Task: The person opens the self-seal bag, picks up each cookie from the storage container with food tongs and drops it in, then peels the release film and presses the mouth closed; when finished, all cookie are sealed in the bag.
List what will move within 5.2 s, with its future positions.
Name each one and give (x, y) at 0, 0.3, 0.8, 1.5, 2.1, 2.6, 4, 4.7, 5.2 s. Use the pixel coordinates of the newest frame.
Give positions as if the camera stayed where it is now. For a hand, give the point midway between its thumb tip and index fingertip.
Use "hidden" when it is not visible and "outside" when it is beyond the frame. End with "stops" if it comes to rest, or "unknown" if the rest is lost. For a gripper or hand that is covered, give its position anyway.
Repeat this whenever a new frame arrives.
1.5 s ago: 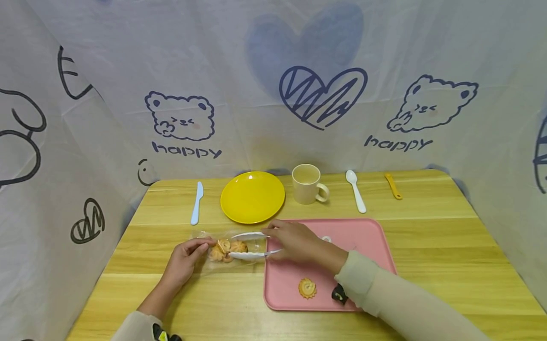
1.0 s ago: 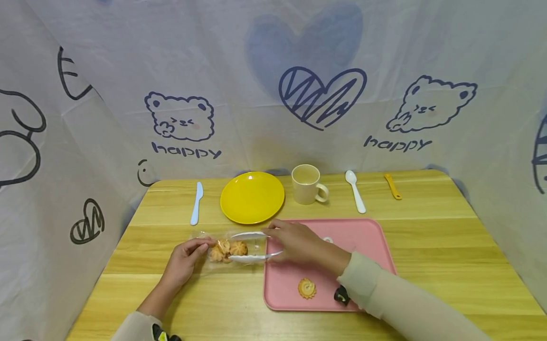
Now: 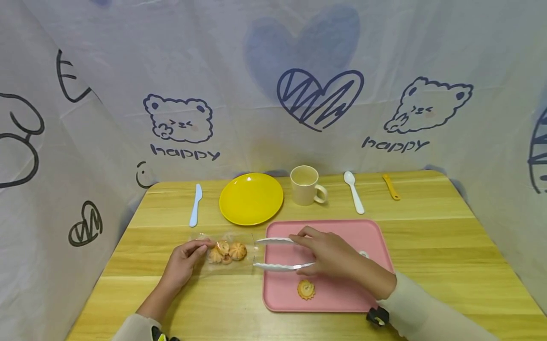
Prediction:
white food tongs: (292, 254) (304, 263) (328, 282) (338, 288) (338, 288) (336, 286) (277, 244) (262, 239) (262, 241)
round swirl butter cookie: (306, 290) (306, 290) (306, 290) (306, 290) (307, 288) (305, 284) (248, 247) (234, 242) (236, 245)
right hand: (290, 250) (301, 259) (323, 275) (331, 282) (331, 283) (330, 279) (276, 241) (260, 236) (260, 237)

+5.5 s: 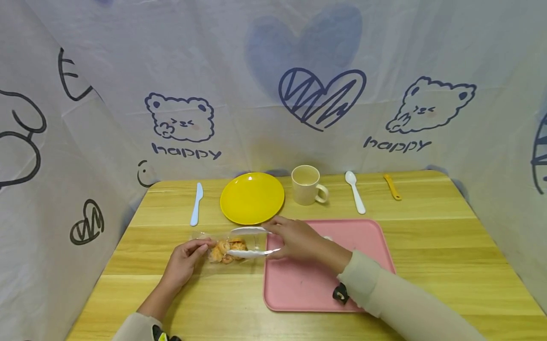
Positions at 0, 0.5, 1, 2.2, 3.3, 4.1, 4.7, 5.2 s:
white food tongs: (265, 242) (283, 243) (323, 248) (440, 266) (445, 267) (444, 272) (452, 275) (452, 275)
left hand: (213, 240) (213, 239) (213, 239) (213, 239) (213, 239) (216, 239) (219, 240) (242, 225)
right hand: (263, 237) (279, 240) (316, 244) (428, 242) (436, 242) (427, 236) (321, 227) (261, 227)

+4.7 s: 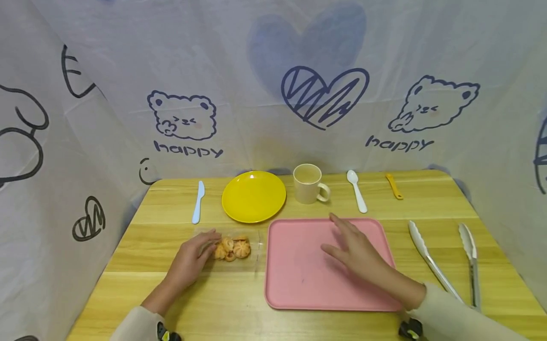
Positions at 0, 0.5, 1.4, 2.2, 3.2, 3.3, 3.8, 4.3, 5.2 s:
left hand: (220, 238) (244, 224) (256, 228) stops
right hand: (323, 225) (263, 225) (261, 226) (254, 228) (256, 228) (256, 228) (257, 225) (253, 228) (252, 227)

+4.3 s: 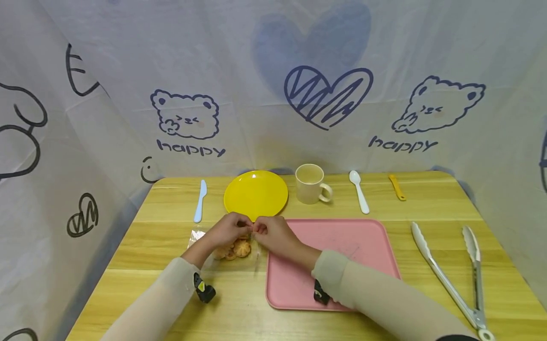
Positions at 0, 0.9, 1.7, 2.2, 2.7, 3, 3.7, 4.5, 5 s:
thin clear release film strip: hidden hidden hidden hidden (260, 249) (261, 250) (260, 255) (263, 252) (271, 257)
right hand: (254, 228) (253, 228) (257, 228) (258, 227) (260, 227) (260, 229) (264, 238) (279, 238) (289, 250)

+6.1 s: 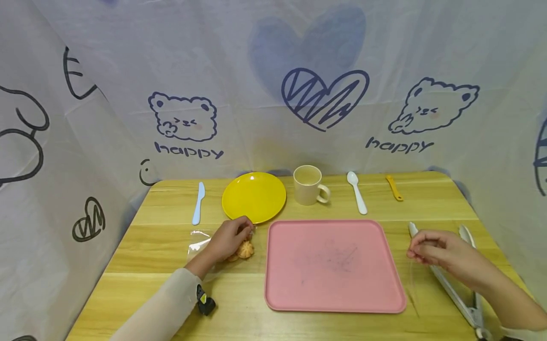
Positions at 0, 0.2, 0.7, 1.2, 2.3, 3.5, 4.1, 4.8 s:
clear self-seal bag: (236, 252) (236, 252) (236, 252) (236, 252) (238, 247) (238, 240) stops
thin clear release film strip: (412, 283) (417, 279) (413, 270) (413, 276) stops
left hand: (253, 226) (253, 226) (252, 226) (253, 226) (244, 217) (217, 203) (206, 209) (216, 211)
right hand: (401, 244) (404, 240) (395, 234) (395, 230) (245, 255) (250, 230) (257, 225) (259, 219)

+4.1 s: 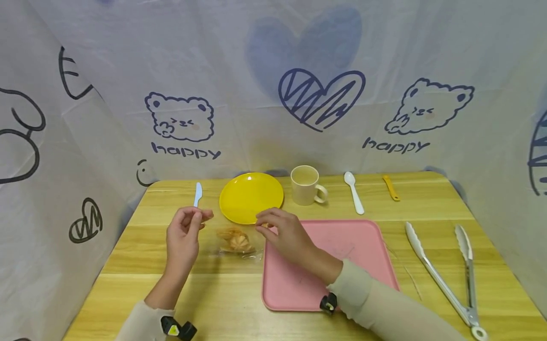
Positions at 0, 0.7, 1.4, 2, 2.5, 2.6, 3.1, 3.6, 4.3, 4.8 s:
left hand: (203, 209) (213, 211) (216, 214) (212, 214) (214, 213) (216, 214) (219, 215) (238, 223) (230, 222) (221, 223)
right hand: (255, 225) (256, 219) (262, 217) (262, 216) (263, 218) (263, 219) (240, 222) (239, 224) (250, 225) (258, 224)

